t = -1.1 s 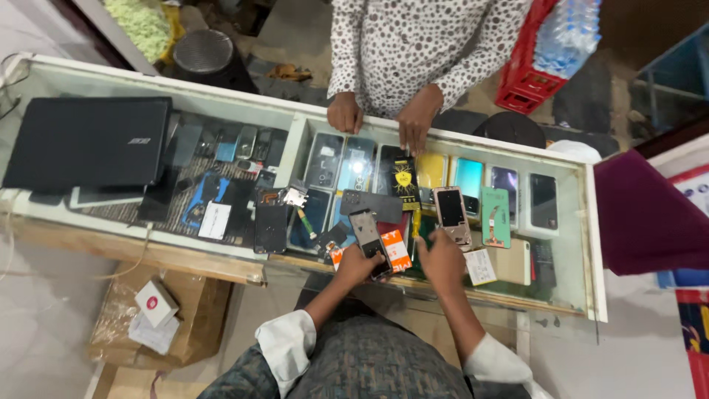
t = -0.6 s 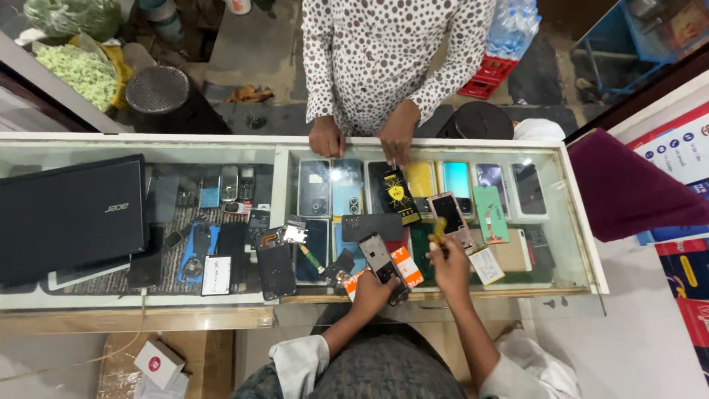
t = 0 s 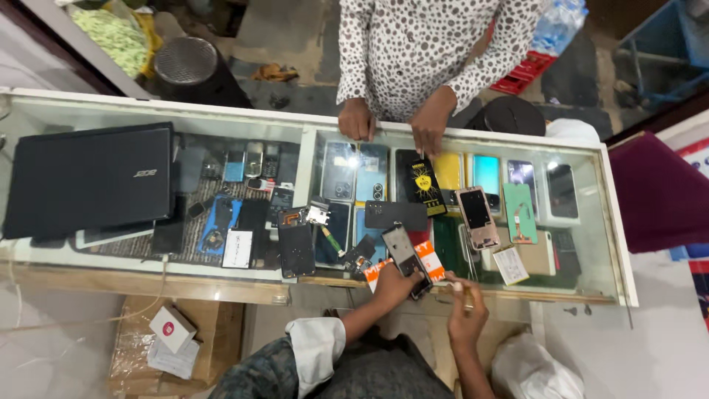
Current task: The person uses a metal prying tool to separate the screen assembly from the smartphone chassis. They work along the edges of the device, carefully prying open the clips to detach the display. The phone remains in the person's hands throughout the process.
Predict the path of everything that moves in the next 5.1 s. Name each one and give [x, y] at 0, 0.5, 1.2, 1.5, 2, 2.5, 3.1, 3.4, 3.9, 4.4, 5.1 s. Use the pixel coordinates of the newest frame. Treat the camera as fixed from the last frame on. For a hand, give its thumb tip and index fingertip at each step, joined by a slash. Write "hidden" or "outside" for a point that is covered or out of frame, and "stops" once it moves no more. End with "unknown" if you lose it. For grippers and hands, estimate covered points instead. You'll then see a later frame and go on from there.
opened smartphone chassis: [407, 260] [391, 257] [401, 270] stops
yellow-handled screwdriver: [463, 295] [450, 285] [441, 269] [484, 304] [458, 344] [444, 347] [444, 347] [442, 346] [436, 329] stops
orange and white Mercury box: [412, 265] [416, 276] [426, 277] stops
left hand: [422, 275]/[418, 270] [408, 273]/[402, 270] [413, 289]/[404, 277] [418, 293]/[406, 289] stops
right hand: [458, 285]/[459, 279] [432, 278]/[445, 263] [426, 270]/[436, 247] [476, 291]/[463, 288] [450, 335]/[448, 323] [437, 339]/[438, 324] [437, 337]/[436, 324] [435, 333]/[434, 321] [431, 325]/[431, 311] [431, 317]/[430, 305] [432, 318]/[435, 305]

